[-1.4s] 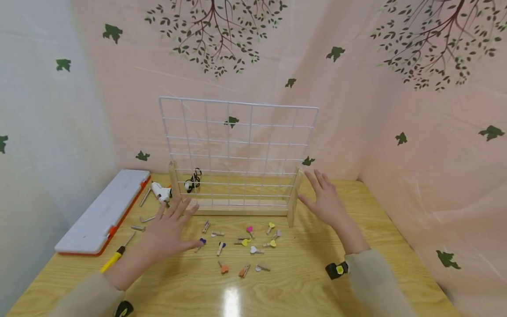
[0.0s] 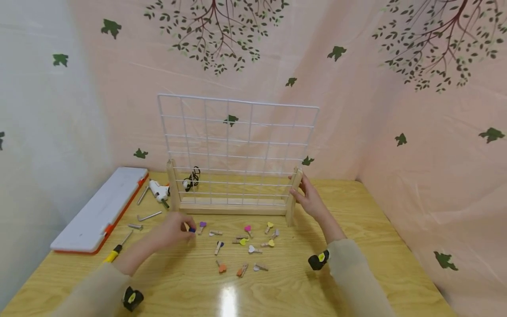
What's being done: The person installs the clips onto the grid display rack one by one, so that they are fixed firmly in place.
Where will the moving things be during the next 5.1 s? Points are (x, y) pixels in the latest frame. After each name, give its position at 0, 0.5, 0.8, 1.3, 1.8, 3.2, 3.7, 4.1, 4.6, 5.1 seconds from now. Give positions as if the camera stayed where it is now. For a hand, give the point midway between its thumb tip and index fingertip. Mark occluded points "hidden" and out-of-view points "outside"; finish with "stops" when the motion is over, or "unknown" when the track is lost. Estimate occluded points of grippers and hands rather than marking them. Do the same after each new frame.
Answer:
dark blue heart clip: (191, 229) (171, 183) (157, 159) (163, 156) stops
purple heart clip: (202, 227) (202, 227) (202, 227) (202, 227) (202, 227) (201, 228) (191, 209) (165, 167) (156, 145) (163, 144)
left hand: (197, 234) (169, 181) (151, 158) (159, 155) (163, 157) (203, 226) (192, 207) (160, 164) (151, 142) (157, 141)

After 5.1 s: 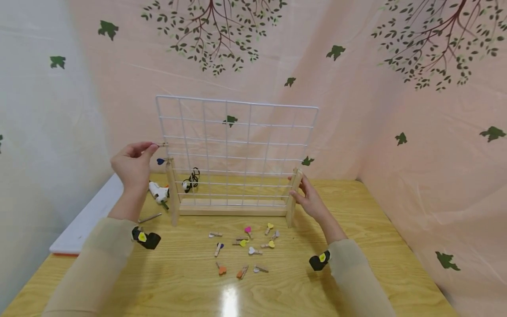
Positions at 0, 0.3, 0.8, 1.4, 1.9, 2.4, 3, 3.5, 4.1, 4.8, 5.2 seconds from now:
pale grey heart clip: (215, 234) (215, 234) (215, 234) (215, 234) (215, 234) (216, 233) (206, 215) (169, 160) (155, 128) stops
left hand: (155, 143) (155, 143) (156, 143) (170, 165) (209, 211) (217, 235) (208, 213) (166, 157) (149, 125) (156, 132) (203, 193)

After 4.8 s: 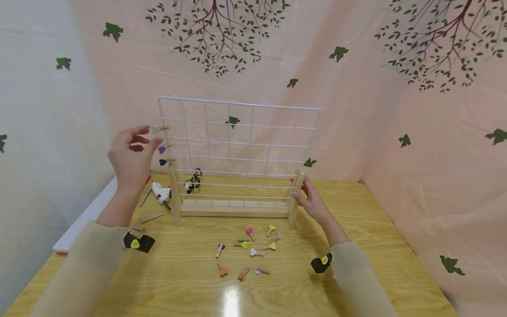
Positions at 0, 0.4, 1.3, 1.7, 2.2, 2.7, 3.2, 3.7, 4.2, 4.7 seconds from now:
dark blue heart clip: (220, 250) (220, 250) (222, 246) (221, 239) (197, 196) (148, 128) (150, 111) (157, 110) stops
left hand: (159, 133) (205, 194) (228, 249) (225, 243) (203, 194) (149, 126) (140, 108) (146, 106) (148, 111) (209, 198)

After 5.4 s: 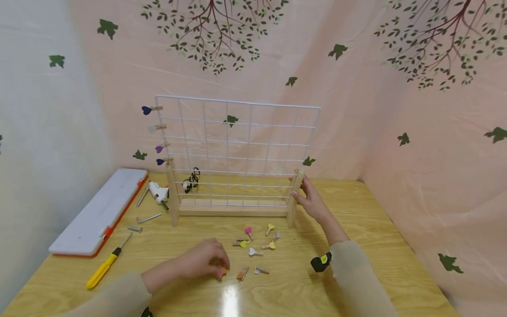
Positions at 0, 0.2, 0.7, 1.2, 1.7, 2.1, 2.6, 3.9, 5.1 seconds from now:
orange heart clip: (223, 270) (222, 271) (216, 234) (177, 136) (164, 89) stops
yellow heart clip: (242, 244) (242, 244) (242, 244) (242, 244) (242, 244) (242, 244) (242, 244) (243, 245) (209, 169)
left hand: (228, 272) (227, 275) (220, 236) (180, 128) (163, 76) (165, 81) (171, 91) (246, 248) (215, 163)

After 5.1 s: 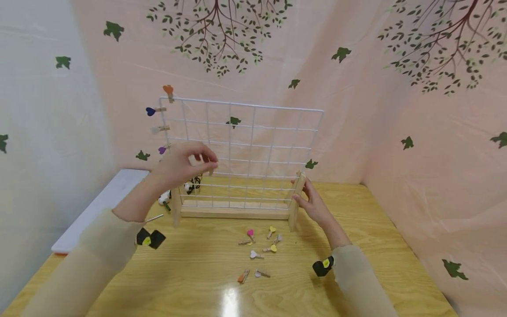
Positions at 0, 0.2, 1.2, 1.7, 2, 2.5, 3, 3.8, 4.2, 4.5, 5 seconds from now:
yellow heart clip: (212, 170) (196, 123) (195, 96) stops
orange heart clip: (243, 276) (243, 276) (243, 276) (243, 276) (243, 276) (243, 276) (243, 276) (243, 252) (233, 192) (218, 126) (215, 93)
left hand: (218, 164) (200, 116) (195, 86) (197, 81) (227, 134) (249, 248) (248, 284) (247, 256) (238, 193) (221, 120) (216, 83)

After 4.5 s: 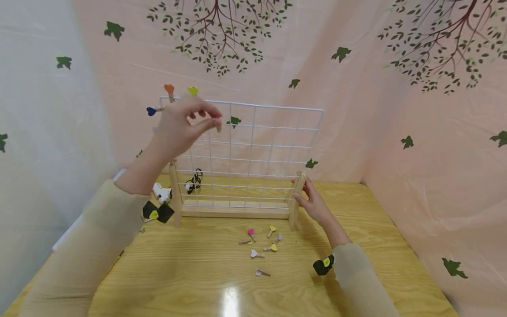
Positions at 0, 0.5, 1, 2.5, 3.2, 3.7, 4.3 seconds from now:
orange heart clip: (219, 126) (215, 92) (218, 99) stops
left hand: (221, 119) (216, 82) (220, 91) (169, 174) (178, 183) stops
right hand: (296, 183) (296, 183) (295, 183) (296, 183) (296, 183) (297, 183) (291, 214)

